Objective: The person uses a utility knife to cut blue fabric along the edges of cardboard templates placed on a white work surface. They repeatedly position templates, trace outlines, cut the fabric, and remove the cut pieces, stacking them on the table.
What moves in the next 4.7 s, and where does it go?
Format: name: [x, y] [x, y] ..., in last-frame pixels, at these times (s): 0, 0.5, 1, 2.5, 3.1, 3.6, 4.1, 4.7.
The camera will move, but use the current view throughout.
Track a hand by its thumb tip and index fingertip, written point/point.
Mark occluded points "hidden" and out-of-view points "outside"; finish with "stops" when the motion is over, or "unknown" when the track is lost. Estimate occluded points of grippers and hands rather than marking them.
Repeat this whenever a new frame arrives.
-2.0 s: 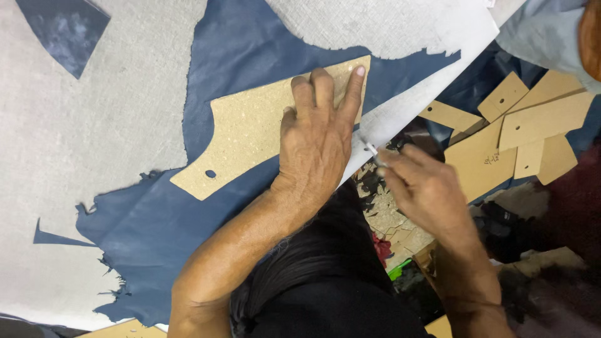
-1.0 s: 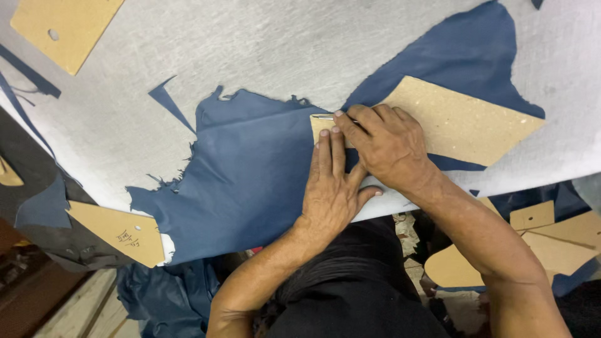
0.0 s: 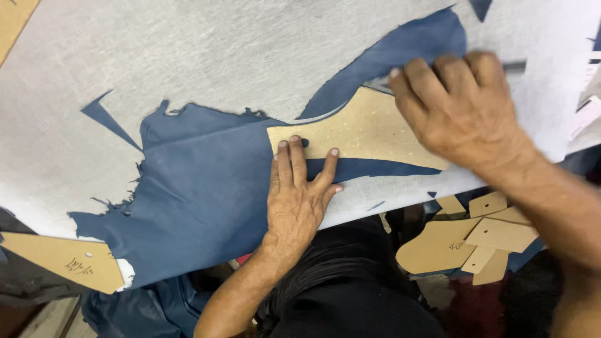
metal utility knife: [449, 73] [391, 196] [374, 184] [309, 152] [490, 161] [594, 231] [514, 333] [496, 153]
long curved cardboard template: [368, 131] [371, 96] [376, 87] [397, 98] [374, 91] [554, 129] [550, 312] [486, 217]
long dark blue leather cutout: hidden outside outside outside outside outside [307, 20] [380, 141]
long blue leather cutout: hidden hidden hidden hidden hidden [390, 133] [390, 133] [336, 118]
left hand: [342, 189]/[333, 149] [321, 149]/[342, 129] [316, 119]/[351, 105] [313, 106]/[370, 98] [316, 99]/[374, 91] outside [263, 59]/[266, 20] [400, 177]/[400, 119]
right hand: [414, 89]/[412, 71] [397, 201]/[399, 185] [381, 191]/[380, 182] [319, 165]/[307, 150] [494, 176]/[506, 157] outside [535, 326]/[532, 317] [490, 145]/[499, 128]

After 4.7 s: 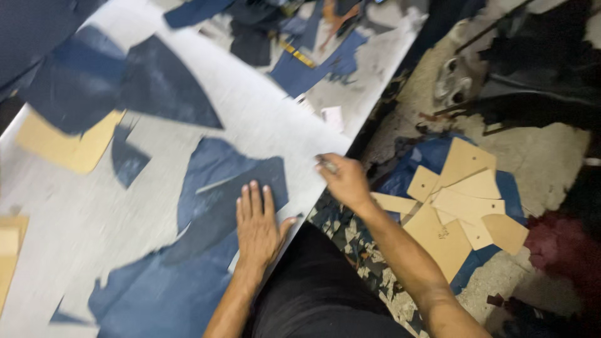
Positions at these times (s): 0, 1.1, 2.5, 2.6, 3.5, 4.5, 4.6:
metal utility knife: [327, 165] [307, 119] outside outside hidden [218, 254] [255, 247]
large ragged blue leather sheet: [169, 296] [169, 296] [169, 296] [169, 296] [202, 328] outside outside
long dark blue leather cutout: [230, 207] [261, 153] [31, 53] hidden hidden hidden hidden
long blue leather cutout: [233, 210] [257, 165] [48, 56] hidden hidden hidden hidden
arched blue leather offcut: [208, 161] [208, 161] [208, 161] [208, 161] [433, 113] hidden hidden
left hand: [293, 217]/[262, 187] [262, 142]/[249, 131] outside outside [262, 281]/[251, 269] outside outside
right hand: [315, 165]/[316, 154] [306, 116]/[317, 119] unknown

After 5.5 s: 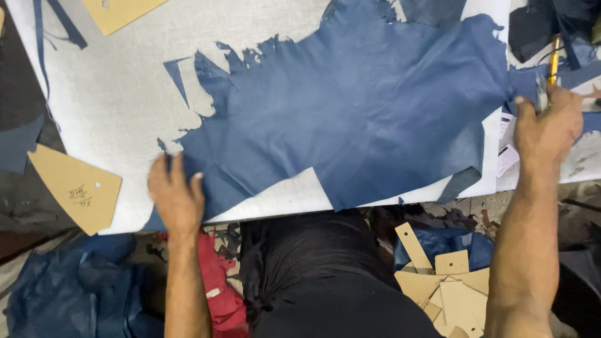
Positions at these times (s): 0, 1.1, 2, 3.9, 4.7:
metal utility knife: [542, 96] [495, 169] outside hidden [388, 172]
triangular cardboard template: [78, 191] [78, 191] [78, 191] [172, 171] [207, 216]
large ragged blue leather sheet: [347, 117] [332, 133] [408, 138] [378, 117] [378, 117]
left hand: [200, 173]/[177, 153] [177, 172]/[160, 174] [304, 173]/[285, 139] [173, 169]/[135, 166] [162, 219]/[164, 208]
right hand: [524, 105]/[546, 92] [482, 183]/[492, 176] outside outside [375, 172]/[374, 164]

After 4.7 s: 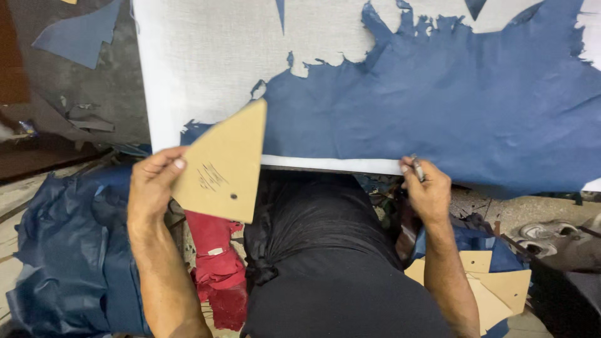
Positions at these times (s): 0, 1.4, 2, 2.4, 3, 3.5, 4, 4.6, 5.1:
metal utility knife: [417, 169] [406, 148] [374, 159] [373, 178] [373, 180] [374, 173] [381, 175] [320, 57] [318, 75]
triangular cardboard template: [224, 167] [331, 134] [317, 133] [317, 130] [321, 127] [320, 127] [320, 127] [325, 128] [331, 126]
left hand: [185, 160]/[189, 149] [287, 172]/[282, 151] [289, 169]/[286, 148] [286, 165]/[283, 144] [287, 161]/[285, 141] [285, 164]/[287, 151] [282, 165]/[288, 147] [341, 150]/[326, 110] [344, 148]/[332, 108]
right hand: [404, 166]/[404, 158] [388, 148]/[391, 135] [371, 161]/[377, 140] [381, 169]/[374, 158] [376, 167]/[376, 156] [380, 164]/[376, 154] [391, 168]/[379, 155] [323, 78]/[324, 58] [327, 81]/[331, 73]

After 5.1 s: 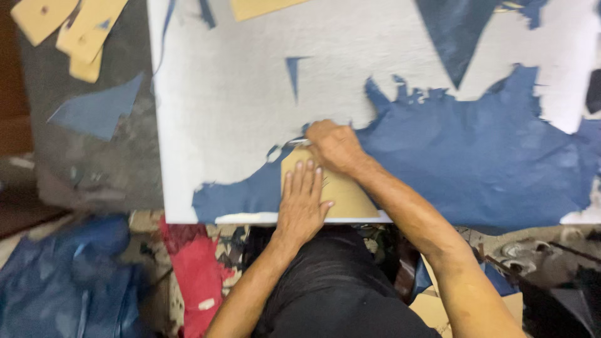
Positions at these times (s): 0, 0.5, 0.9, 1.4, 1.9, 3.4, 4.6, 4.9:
metal utility knife: [302, 142] [351, 125] [369, 224] [378, 227] [374, 224] hidden [298, 156] [330, 172]
triangular cardboard template: [322, 188] [326, 192] [320, 196] [327, 198] [328, 195] [274, 214] [274, 220] [292, 217]
left hand: [333, 203]/[317, 169] [330, 200]/[313, 165] [317, 194]/[309, 165] [287, 220]/[286, 205] [284, 218]/[286, 205] [332, 199]/[318, 191] [337, 218]/[302, 173] [345, 216]/[309, 172]
right hand: [311, 146]/[314, 139] [338, 128]/[338, 112] [370, 218]/[366, 204] [376, 213]/[372, 205] [379, 215]/[372, 203] [280, 206]/[266, 206] [310, 166]/[303, 156] [337, 181]/[332, 172]

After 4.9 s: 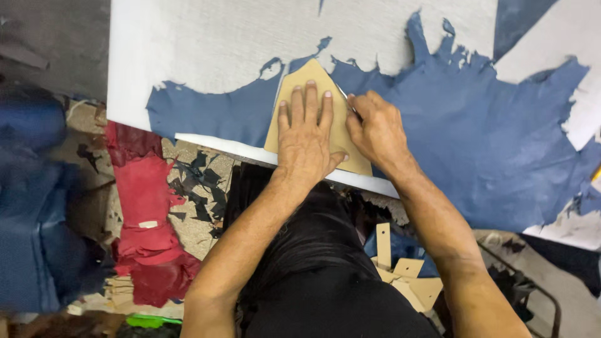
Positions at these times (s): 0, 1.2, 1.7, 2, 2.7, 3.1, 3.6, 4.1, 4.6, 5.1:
metal utility knife: [349, 102] [396, 183] [370, 223] [391, 302] [423, 201] [380, 66] [376, 59] [443, 45] [449, 103] [561, 33]
triangular cardboard template: [315, 122] [372, 147] [360, 176] [393, 249] [427, 324] hidden hidden hidden hidden hidden
blue triangular leather cutout: hidden hidden [343, 120] [343, 120] [339, 97] [346, 84] [353, 79] [434, 97] [429, 111] [462, 76]
ragged blue leather strip: [214, 111] [214, 111] [214, 111] [214, 111] [214, 111] [226, 111] [237, 113] [191, 61] outside [280, 13]
left hand: [346, 158]/[327, 94] [320, 129]/[354, 120] [314, 173]/[344, 165] [323, 155]/[338, 152] [316, 61]/[309, 60] [319, 50]/[314, 47] [308, 101]/[300, 98] [281, 47]/[273, 31] [326, 13]/[311, 22] [421, 79]/[423, 50]
right hand: [353, 116]/[351, 103] [401, 196]/[394, 175] [357, 213]/[364, 209] [382, 287]/[383, 290] [422, 192]/[426, 188] [361, 74]/[377, 50] [370, 62]/[373, 60] [455, 49]/[452, 40] [435, 105]/[434, 103] [570, 28]/[580, 5]

